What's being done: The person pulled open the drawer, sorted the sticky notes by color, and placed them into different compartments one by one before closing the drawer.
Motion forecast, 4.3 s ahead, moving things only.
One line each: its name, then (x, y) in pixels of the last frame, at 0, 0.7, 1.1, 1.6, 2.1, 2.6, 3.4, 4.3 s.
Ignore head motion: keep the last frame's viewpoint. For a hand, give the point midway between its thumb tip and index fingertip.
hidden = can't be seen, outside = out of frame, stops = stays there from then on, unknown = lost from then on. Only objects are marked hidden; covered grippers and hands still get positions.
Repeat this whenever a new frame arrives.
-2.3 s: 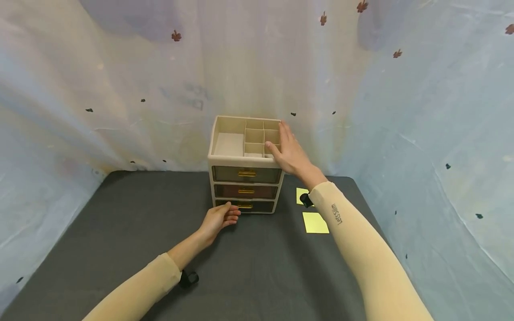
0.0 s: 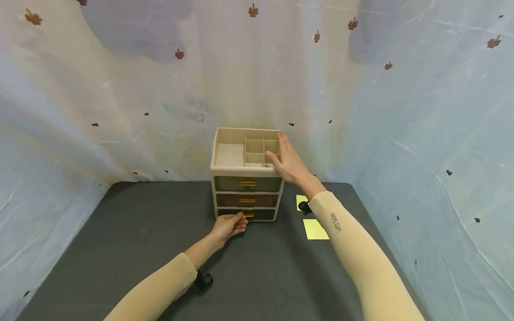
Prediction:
translucent gray drawer with gold handle: (247, 213) (247, 216) (247, 221) (246, 227) (247, 231) (247, 235) stops
left hand: (240, 216) (241, 222) (240, 228) (240, 235) (241, 243) (241, 250) (240, 252) (236, 258)

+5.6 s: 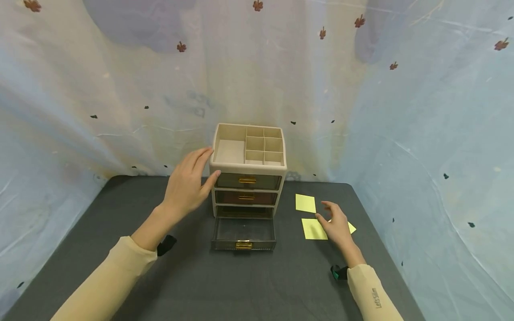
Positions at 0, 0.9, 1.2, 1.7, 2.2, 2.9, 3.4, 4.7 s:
yellow sticky note pad: (314, 229) (315, 229) (315, 228) (314, 229) (314, 229) (314, 232) (313, 232) (293, 212)
left hand: (212, 162) (221, 155) unknown
right hand: (316, 209) (314, 222) (313, 222) (312, 224) (312, 224) (315, 224) (315, 224) (296, 206)

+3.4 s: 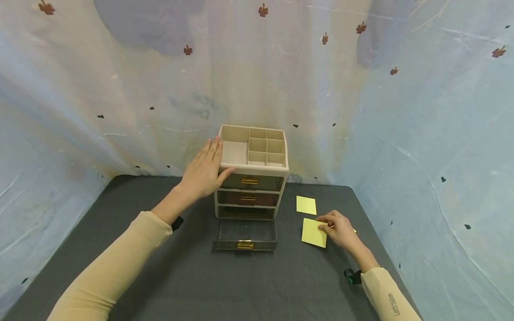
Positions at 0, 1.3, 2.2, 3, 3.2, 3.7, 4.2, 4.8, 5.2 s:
yellow sticky note pad: (314, 233) (295, 212) (266, 218) (246, 230) (241, 232) (233, 234) stops
right hand: (315, 226) (297, 207) (267, 213) (245, 224) (240, 227) (231, 229) (228, 231) (229, 229) (229, 226)

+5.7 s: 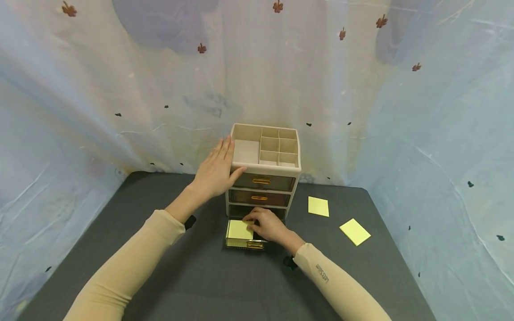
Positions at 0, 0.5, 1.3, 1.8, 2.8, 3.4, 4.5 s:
right hand: (241, 226) (240, 225) (246, 221) (259, 218) (290, 211) (310, 204) (318, 201)

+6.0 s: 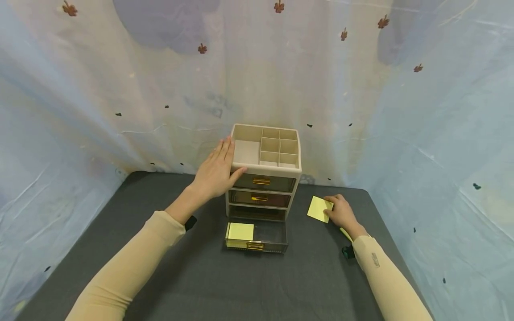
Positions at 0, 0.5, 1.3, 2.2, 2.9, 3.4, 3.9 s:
yellow sticky note pad: (320, 210) (319, 211) (318, 212) (305, 214) (285, 218) (275, 222) (269, 231)
right hand: (322, 205) (325, 203) (325, 205) (312, 207) (289, 212) (278, 215) (270, 223)

